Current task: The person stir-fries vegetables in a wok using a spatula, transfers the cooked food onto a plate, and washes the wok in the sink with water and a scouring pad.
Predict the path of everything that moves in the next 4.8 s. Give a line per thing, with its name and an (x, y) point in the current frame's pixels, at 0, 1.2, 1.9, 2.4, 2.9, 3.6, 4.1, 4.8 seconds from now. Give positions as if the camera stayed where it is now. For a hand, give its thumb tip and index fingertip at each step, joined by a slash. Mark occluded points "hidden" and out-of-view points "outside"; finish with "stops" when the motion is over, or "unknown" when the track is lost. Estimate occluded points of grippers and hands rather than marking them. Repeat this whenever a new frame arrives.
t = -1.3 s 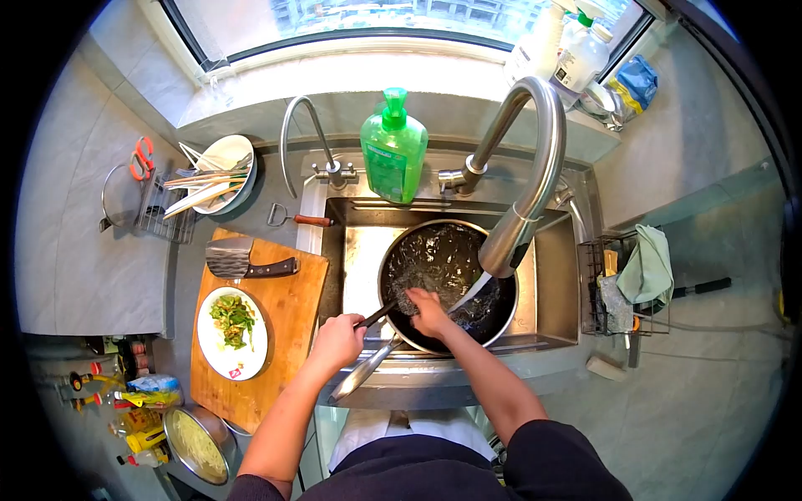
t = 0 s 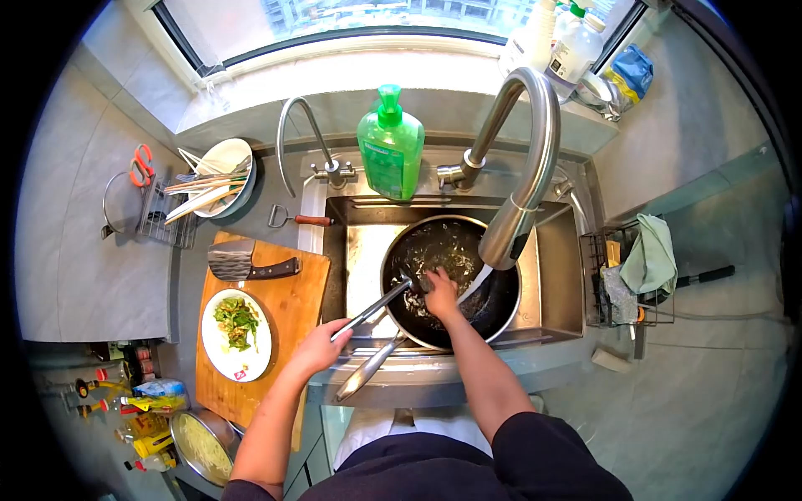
metal spatula with dark handle: (382, 303) (382, 305) (423, 326) (472, 312) (476, 278) (477, 297) (422, 308) (296, 347)
left hand: (349, 333)/(348, 323) (349, 337)/(347, 325) (383, 356)/(383, 349) (441, 328)/(448, 340) (449, 292)/(455, 309) (476, 286)/(482, 292) (395, 356)/(396, 327) (292, 409)/(280, 387)
right hand: (433, 294)/(427, 268) (434, 296)/(434, 269) (477, 331)/(481, 318) (496, 328)/(499, 314) (503, 319)/(507, 304) (502, 311)/(505, 296) (448, 331)/(448, 324) (292, 367)/(297, 375)

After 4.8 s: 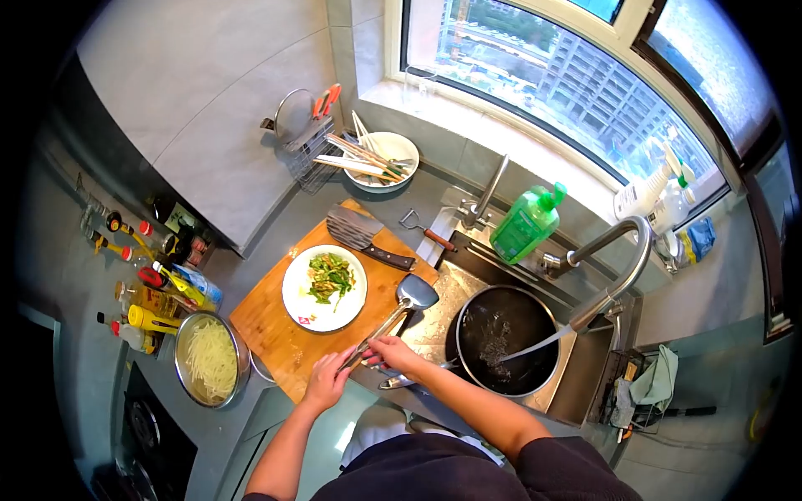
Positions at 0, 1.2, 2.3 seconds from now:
metal spatula with dark handle: (387, 324) (378, 305) (378, 305)
large curved steel faucet spout: (639, 261) (639, 261) (662, 270)
left hand: (349, 371)/(353, 348) (499, 283)/(516, 265) (488, 338)/(498, 314)
right hand: (369, 338)/(365, 348) (537, 262)/(531, 260) (606, 333)/(614, 319)

